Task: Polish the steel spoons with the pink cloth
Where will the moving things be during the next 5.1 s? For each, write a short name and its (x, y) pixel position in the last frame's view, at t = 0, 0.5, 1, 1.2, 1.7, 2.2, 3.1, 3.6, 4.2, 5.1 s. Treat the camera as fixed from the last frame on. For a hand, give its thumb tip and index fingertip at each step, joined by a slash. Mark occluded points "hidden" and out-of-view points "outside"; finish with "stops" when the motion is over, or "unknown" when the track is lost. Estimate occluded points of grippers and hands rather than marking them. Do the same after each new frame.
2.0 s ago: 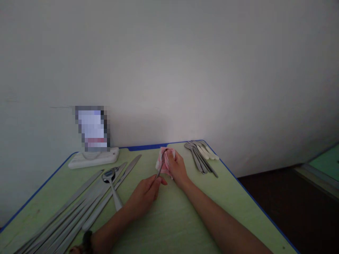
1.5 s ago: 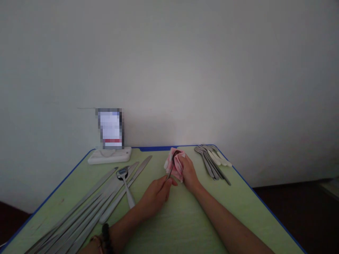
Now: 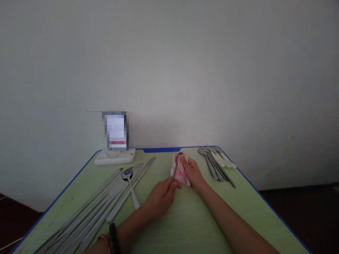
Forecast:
right hand: (180, 156)/(178, 161) (181, 160)/(179, 156) (183, 154)/(179, 160) (187, 152)/(182, 155) (184, 157)/(181, 158) (183, 155)/(180, 162) (183, 155)/(180, 163) (178, 157)/(173, 164) (179, 156)/(175, 161) (180, 155)/(173, 165)

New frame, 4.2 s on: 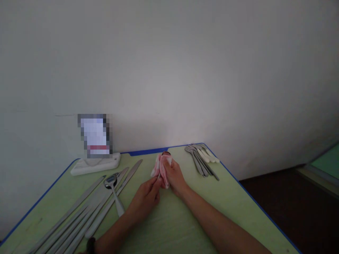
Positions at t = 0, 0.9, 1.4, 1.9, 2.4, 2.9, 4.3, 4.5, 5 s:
steel spoon: (159, 176) (162, 174) (167, 176) (163, 172) (166, 172) (165, 170) (156, 186) (151, 185) (149, 174)
pink cloth: (162, 169) (162, 171) (168, 164) (165, 169) (168, 167) (169, 165) (162, 192) (163, 191) (167, 186)
left hand: (163, 178)/(163, 189) (165, 179)/(164, 194) (168, 191)/(164, 208) (165, 181)/(165, 195) (165, 182)/(166, 196) (163, 182)/(168, 189) (150, 168)/(153, 167) (151, 168)/(149, 178) (135, 163)/(140, 162)
right hand: (165, 156)/(161, 161) (165, 156)/(159, 166) (173, 151)/(168, 155) (166, 155)/(161, 162) (170, 152)/(165, 158) (171, 151)/(166, 157) (151, 183)/(153, 188) (152, 184)/(153, 188) (156, 177)/(157, 183)

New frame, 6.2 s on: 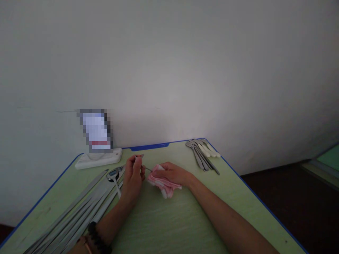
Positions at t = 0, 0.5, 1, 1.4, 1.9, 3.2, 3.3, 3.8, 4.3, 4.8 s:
steel spoon: (149, 169) (156, 174) (150, 169) (140, 163) (150, 168) (148, 171) (148, 171) (151, 169) (160, 179) (155, 178)
left hand: (141, 157)/(143, 158) (154, 164)/(149, 158) (150, 160)/(152, 161) (137, 155)/(141, 160) (152, 161)/(153, 167) (133, 154)/(143, 166) (131, 154)/(142, 166) (148, 158)/(144, 153) (155, 164)/(152, 165) (151, 168)/(148, 167)

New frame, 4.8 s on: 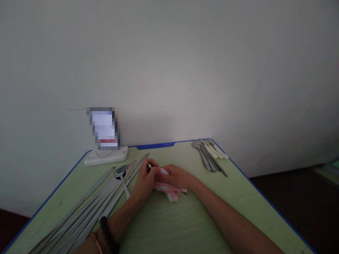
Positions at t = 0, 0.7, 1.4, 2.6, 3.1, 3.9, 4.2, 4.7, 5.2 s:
steel spoon: (162, 178) (163, 177) (152, 169) (145, 160) (152, 162) (165, 174) (167, 169) (163, 166) (170, 167)
pink cloth: (169, 188) (170, 187) (168, 183) (168, 181) (175, 153) (167, 159) (170, 158) (166, 158) (177, 154)
left hand: (158, 167)/(155, 166) (160, 165)/(158, 166) (150, 155)/(146, 161) (145, 154)/(149, 158) (154, 159)/(157, 167) (168, 170)/(170, 179) (169, 171)/(170, 179) (165, 167)/(166, 176) (168, 171)/(172, 175)
right hand: (155, 178)/(159, 183) (155, 176)/(161, 181) (156, 174)/(161, 182) (158, 169)/(162, 177) (185, 144)/(177, 143) (169, 154)/(167, 156) (172, 149)/(168, 155) (170, 151)/(167, 158) (181, 144)/(177, 143)

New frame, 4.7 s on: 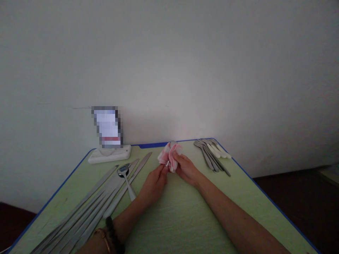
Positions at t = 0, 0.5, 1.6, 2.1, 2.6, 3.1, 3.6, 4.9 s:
steel spoon: (166, 165) (173, 166) (172, 171) (170, 168) (169, 167) (165, 165) (169, 165) (173, 172)
pink cloth: (169, 157) (180, 153) (179, 157) (176, 156) (180, 156) (169, 155) (180, 152) (184, 159)
left hand: (168, 166)/(169, 175) (171, 170)/(175, 174) (171, 178)/(170, 178) (169, 172)/(169, 177) (168, 172)/(170, 174) (166, 169)/(167, 172) (166, 171)/(167, 173) (169, 175)/(170, 181)
right hand: (173, 150)/(170, 157) (184, 144)/(180, 142) (181, 144)/(178, 150) (183, 147)/(176, 144) (188, 145)/(179, 144) (171, 152)/(170, 143) (187, 144)/(182, 143) (182, 145)/(179, 150)

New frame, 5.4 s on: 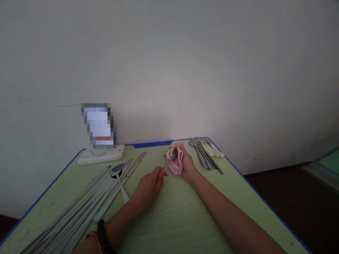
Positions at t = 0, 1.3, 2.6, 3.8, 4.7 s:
steel spoon: (166, 167) (165, 165) (156, 159) (159, 166) (165, 169)
pink cloth: (175, 158) (176, 156) (172, 152) (168, 155) (166, 157)
left hand: (163, 171)/(166, 176) (163, 166)/(166, 174) (157, 163)/(159, 165) (161, 170)/(166, 167) (164, 180)/(169, 186)
right hand: (182, 140)/(172, 149) (181, 141)/(177, 146) (183, 141)/(169, 141) (172, 146)/(167, 148) (167, 153)/(165, 153)

